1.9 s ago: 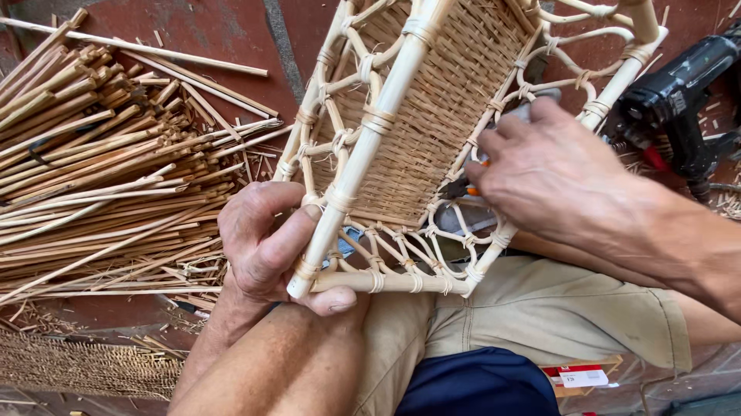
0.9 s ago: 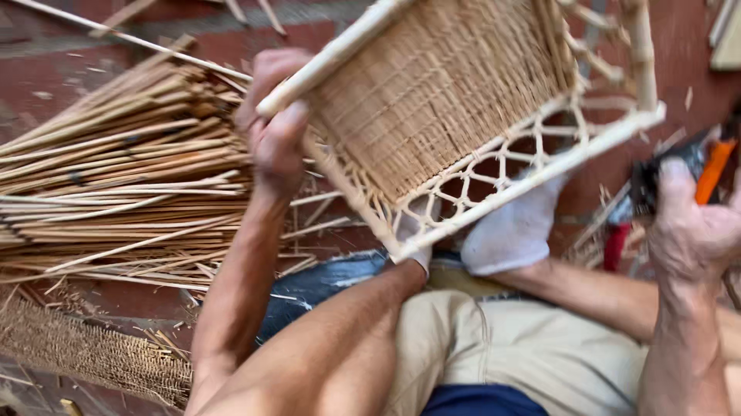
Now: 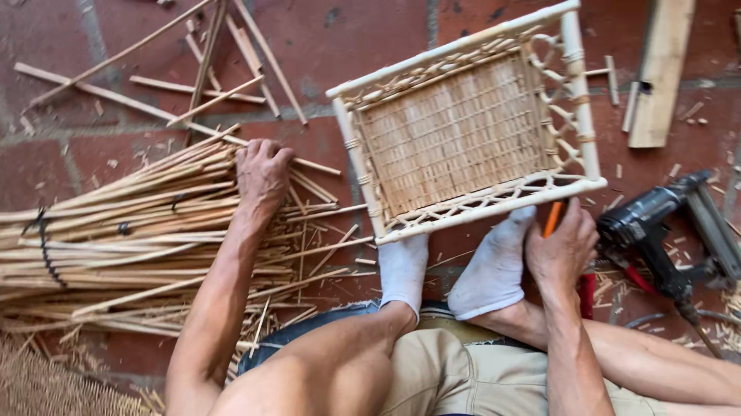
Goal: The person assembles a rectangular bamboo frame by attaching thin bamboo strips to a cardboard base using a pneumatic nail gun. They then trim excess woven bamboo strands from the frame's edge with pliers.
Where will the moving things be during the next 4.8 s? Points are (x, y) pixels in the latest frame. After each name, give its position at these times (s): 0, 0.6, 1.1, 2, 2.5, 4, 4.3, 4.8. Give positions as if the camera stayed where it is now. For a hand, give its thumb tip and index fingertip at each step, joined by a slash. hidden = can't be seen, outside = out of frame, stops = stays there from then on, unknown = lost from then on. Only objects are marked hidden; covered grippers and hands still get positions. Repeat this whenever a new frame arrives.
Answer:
red-handled pruning shears: (602, 272) (602, 272) (602, 272) (602, 272) (602, 272) (602, 272) (587, 276) (608, 304)
thin bamboo strip: hidden (309, 182) (456, 216) (335, 232) (364, 233) (359, 237) (366, 235) (375, 218)
left hand: (287, 161)/(292, 156) (387, 201)/(401, 196) (354, 229)/(354, 217) (381, 220)/(376, 215) (374, 241)/(370, 232) (378, 238)/(369, 239) (375, 233)/(367, 233) (389, 217)/(378, 219)
right hand: (531, 225)/(576, 200) (530, 236)/(544, 209) (606, 197)/(601, 191) (587, 213)/(599, 197) (587, 214)/(615, 197) (609, 275)/(619, 270) (552, 274)/(615, 259) (584, 305)/(603, 263)

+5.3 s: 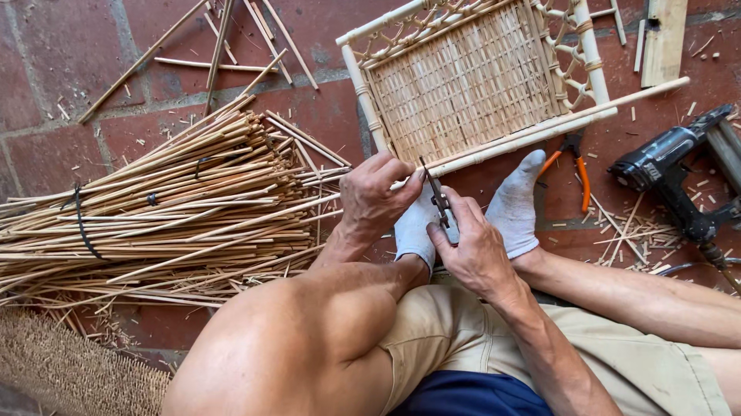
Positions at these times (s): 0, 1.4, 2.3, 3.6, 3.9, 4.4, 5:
red-handled pruning shears: (441, 206) (605, 226) stops
thin bamboo strip: (423, 172) (485, 114) (506, 144) (510, 160) (508, 164) hidden hidden
left hand: (418, 171)/(408, 172) (490, 120)/(482, 129) (519, 141)/(523, 131) (538, 138)/(526, 158) (528, 142)/(525, 154) (544, 141)/(542, 142) (553, 134)/(545, 138)
right hand: (430, 229)/(446, 188) (586, 125)/(628, 100) (581, 127)/(615, 97) (607, 137)/(600, 124) (596, 144)/(593, 126) (591, 151)/(589, 130) (590, 144)/(586, 132)

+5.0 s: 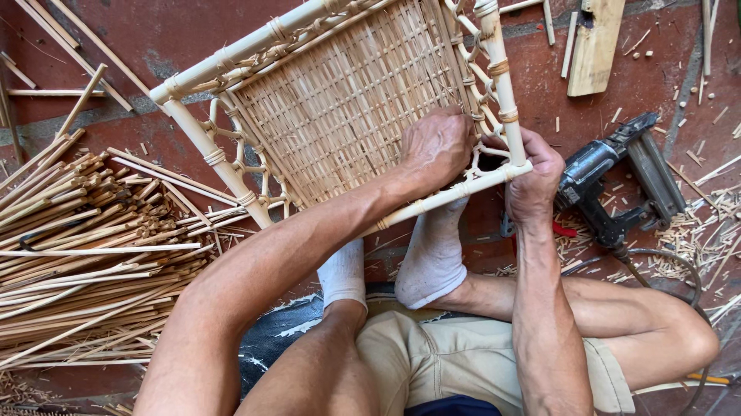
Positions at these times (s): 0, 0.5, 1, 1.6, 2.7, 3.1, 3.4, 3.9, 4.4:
red-handled pruning shears: (533, 225) (533, 225) (533, 225) (509, 207) (505, 244) (492, 246) (533, 215) (529, 223) (529, 223)
thin bamboo strip: hidden hidden hidden (447, 136) (364, 209) (375, 216) (372, 186) (391, 138) (409, 133)
left hand: (468, 133)/(461, 135) (462, 126)/(455, 135) (447, 112)/(445, 119) (476, 116)/(468, 123) (476, 189)/(469, 191) (489, 206)/(478, 204) (490, 155)/(486, 145) (457, 105)/(458, 98) (434, 111)/(444, 119)
right hand: (506, 143)/(502, 127) (461, 190)/(500, 159) (452, 192)/(499, 155) (460, 226)/(494, 206) (488, 241)/(508, 209) (470, 236)/(487, 216) (505, 204)/(535, 191) (512, 182)/(533, 152) (487, 169)/(505, 142)

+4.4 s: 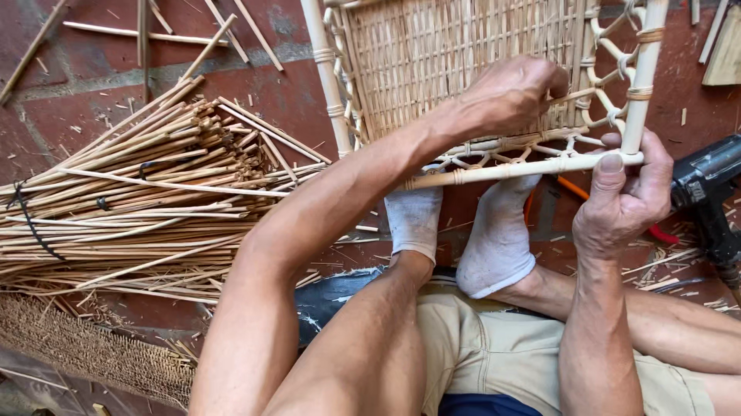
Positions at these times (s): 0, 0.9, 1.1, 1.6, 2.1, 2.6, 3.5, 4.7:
rectangular woven rattan basket: (469, 64) (470, 56) (474, 50) (468, 57) (472, 95) (463, 61) (479, 75) (470, 92)
thin bamboo strip: (504, 119) (488, 147) (476, 147) (468, 151) (459, 149) (461, 132) (467, 132) (467, 138)
left hand: (538, 97)/(548, 106) (544, 123)/(525, 137) (538, 129)/(513, 146) (526, 137)/(520, 144) (520, 149)/(521, 138) (536, 133)/(514, 130) (455, 192)/(470, 151) (440, 201)/(446, 168)
right hand: (608, 158)/(631, 132) (608, 176)/(625, 157) (607, 178)/(627, 153) (601, 182)/(627, 155) (592, 198)/(613, 177) (553, 197)/(578, 170) (533, 184)/(520, 127) (524, 199)/(519, 133)

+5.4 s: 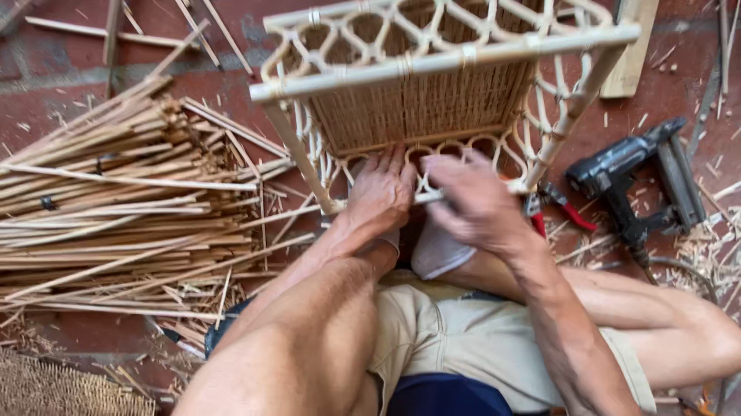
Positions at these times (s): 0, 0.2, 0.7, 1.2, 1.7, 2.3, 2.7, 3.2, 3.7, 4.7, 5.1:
rectangular woven rattan basket: (423, 98) (428, 90) (437, 86) (451, 84) (452, 90) (451, 84) (462, 70) (446, 72) (442, 82) (433, 77) (414, 51)
black pneumatic nail gun: (634, 185) (637, 167) (689, 193) (448, 121) (442, 119) (432, 116) (379, 117) (378, 112) (374, 113) (489, 183) (666, 139)
thin bamboo strip: (419, 140) (419, 134) (422, 134) (407, 137) (397, 141) (390, 139) hidden hidden hidden (421, 132) (415, 124)
left hand: (402, 196)/(405, 166) (404, 185)/(403, 162) (410, 179)/(408, 160) (421, 175)/(413, 168) (417, 191)/(412, 176) (415, 189)/(412, 172) (419, 188)/(418, 173) (398, 191)/(402, 155) (389, 188)/(372, 150) (386, 182)/(379, 170) (269, 123)/(269, 115)
right hand: (450, 205)/(450, 170) (624, 188)/(657, 159) (667, 232)/(692, 205) (452, 135)/(465, 123) (461, 130)/(477, 127) (440, 125)/(466, 116) (397, 133)/(401, 114) (398, 132)/(403, 112) (399, 135)/(401, 110) (461, 214)/(467, 172) (613, 177)/(655, 131)

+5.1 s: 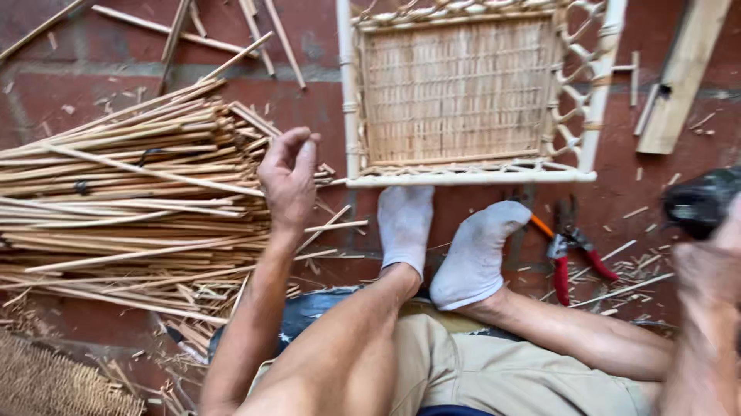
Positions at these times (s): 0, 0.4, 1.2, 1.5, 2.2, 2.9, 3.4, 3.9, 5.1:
rectangular woven rattan basket: (463, 90) (460, 96) (469, 128) (459, 112) (462, 119) (461, 132) (464, 134) (464, 133) (464, 119)
black pneumatic nail gun: (706, 206) (676, 218) (613, 216) stops
thin bamboo strip: (454, 158) (455, 163) (460, 179) (484, 172) (460, 173) (466, 177) (464, 178) (463, 178) (471, 172)
left hand: (312, 141)/(313, 132) (363, 172)/(355, 164) (372, 194)/(366, 185) (371, 186)/(369, 184) (374, 184)/(376, 158) (378, 182)/(377, 169) (378, 185)/(379, 171) (377, 178)/(371, 179) (373, 185)/(369, 176)
right hand: (642, 233)/(689, 195) (642, 244)/(692, 212) (570, 206)/(576, 190) (417, 182)/(412, 179) (386, 182)/(388, 176) (391, 179)/(400, 179) (390, 180)/(398, 179) (389, 179)/(390, 178) (413, 187)/(401, 174)

